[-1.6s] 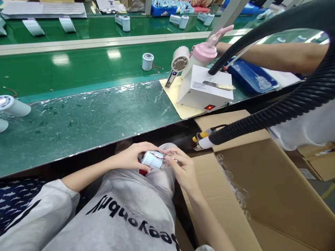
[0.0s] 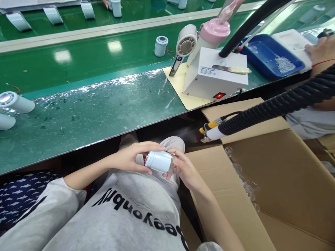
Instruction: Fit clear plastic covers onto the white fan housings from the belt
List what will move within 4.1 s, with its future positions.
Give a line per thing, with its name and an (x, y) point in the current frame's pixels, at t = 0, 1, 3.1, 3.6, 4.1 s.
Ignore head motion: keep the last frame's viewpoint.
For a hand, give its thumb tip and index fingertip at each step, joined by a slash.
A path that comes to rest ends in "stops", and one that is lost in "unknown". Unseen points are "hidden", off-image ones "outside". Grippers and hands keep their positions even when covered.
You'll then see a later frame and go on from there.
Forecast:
white fan housing: (159, 162) (158, 160) (128, 48) stops
white fan housing: (6, 122) (6, 122) (6, 122) outside (93, 142)
left hand: (153, 176)/(168, 150) (155, 172)/(166, 146) (60, 132)/(58, 130) (15, 119)/outside (83, 130)/(97, 133)
right hand: (170, 157)/(165, 155) (163, 171)/(160, 158) unknown

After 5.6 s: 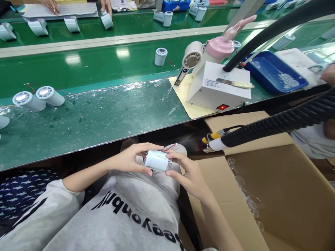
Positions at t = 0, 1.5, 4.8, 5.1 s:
white fan housing: (157, 160) (158, 163) (152, 57) (152, 57)
white fan housing: (3, 122) (3, 122) (100, 152) (140, 163)
left hand: (154, 177)/(165, 149) (154, 176)/(165, 153) (82, 137)/(97, 142) (148, 154)/(147, 158)
right hand: (164, 170)/(163, 157) (167, 156)/(161, 161) (148, 176)/(138, 164) (157, 153)/(149, 146)

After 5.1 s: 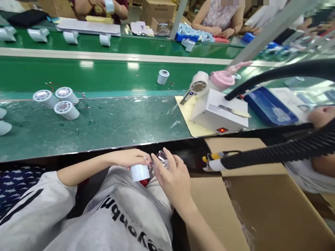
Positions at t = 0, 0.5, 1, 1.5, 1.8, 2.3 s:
white fan housing: (140, 172) (156, 166) (158, 168) (159, 174) (159, 176) (158, 177)
clear plastic cover: (161, 160) (166, 173) (169, 176) (171, 180) (173, 181) (170, 183)
left hand: (151, 164)/(148, 169) (157, 182)/(163, 162) (159, 179)/(164, 159) (156, 192)/(169, 166) (154, 192)/(170, 167) (154, 193)/(169, 169)
right hand: (158, 164)/(152, 157) (166, 167)/(165, 176) (162, 181)/(163, 166) (163, 187)/(165, 170) (166, 185)/(166, 170) (171, 174)/(166, 172)

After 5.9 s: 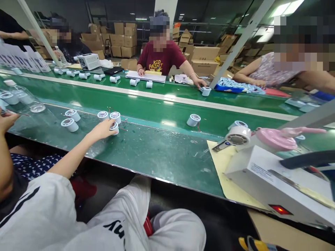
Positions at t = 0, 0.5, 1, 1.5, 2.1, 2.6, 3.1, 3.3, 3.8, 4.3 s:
white fan housing: (114, 128) (160, 210) (174, 214) (178, 219) (178, 226) (178, 228) (177, 231) (177, 233) (176, 228) (178, 235)
clear plastic cover: hidden (183, 207) (181, 228) (184, 234) (189, 247) (184, 246) (182, 248) (182, 250) (180, 240) (179, 242)
left hand: (118, 132)/(115, 125) (170, 203)/(166, 208) (166, 233)/(179, 209) (168, 231)/(181, 208) (161, 243)/(188, 222) (159, 243)/(186, 223) (157, 245)/(185, 226) (156, 244)/(186, 229) (163, 242)/(181, 219) (157, 244)/(185, 221)

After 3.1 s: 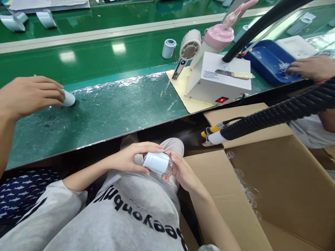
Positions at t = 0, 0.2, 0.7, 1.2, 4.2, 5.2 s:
white fan housing: (157, 162) (157, 163) (155, 159) (158, 163) (168, 46) (168, 46)
white fan housing: (67, 98) (67, 98) (67, 98) (67, 98) (117, 131) (150, 150)
left hand: (151, 178)/(166, 152) (150, 177)/(166, 154) (154, 173)/(162, 150) (150, 178)/(165, 149) (131, 117)/(134, 128) (155, 163)/(161, 142)
right hand: (169, 152)/(162, 158) (169, 151)/(160, 158) (169, 159)/(166, 155) (166, 172)/(160, 154) (180, 168)/(175, 151) (161, 161)/(162, 156)

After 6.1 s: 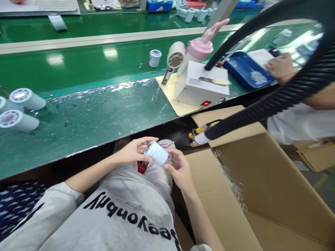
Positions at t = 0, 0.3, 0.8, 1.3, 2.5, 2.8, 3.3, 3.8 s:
white fan housing: (157, 153) (171, 148) (166, 144) (153, 162) (154, 169) (153, 169) (153, 163) (153, 166)
clear plastic cover: (169, 159) (191, 160) (192, 156) (182, 172) (174, 176) (173, 175) (171, 169) (169, 170)
left hand: (154, 164)/(159, 140) (184, 155)/(183, 143) (186, 153)/(182, 139) (160, 182)/(177, 155) (155, 188)/(174, 161) (156, 185)/(173, 163) (160, 178)/(165, 154) (159, 183)/(167, 153)
right hand: (163, 164)/(165, 151) (186, 161)/(187, 153) (189, 157)/(188, 148) (172, 183)/(176, 165) (178, 159)/(163, 166) (173, 156)/(160, 177) (160, 185)/(171, 159) (163, 180)/(171, 162)

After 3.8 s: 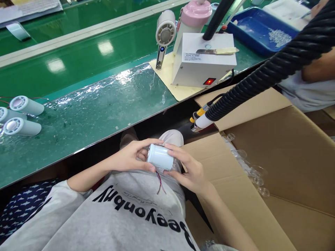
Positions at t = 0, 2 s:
white fan housing: (160, 158) (108, 52)

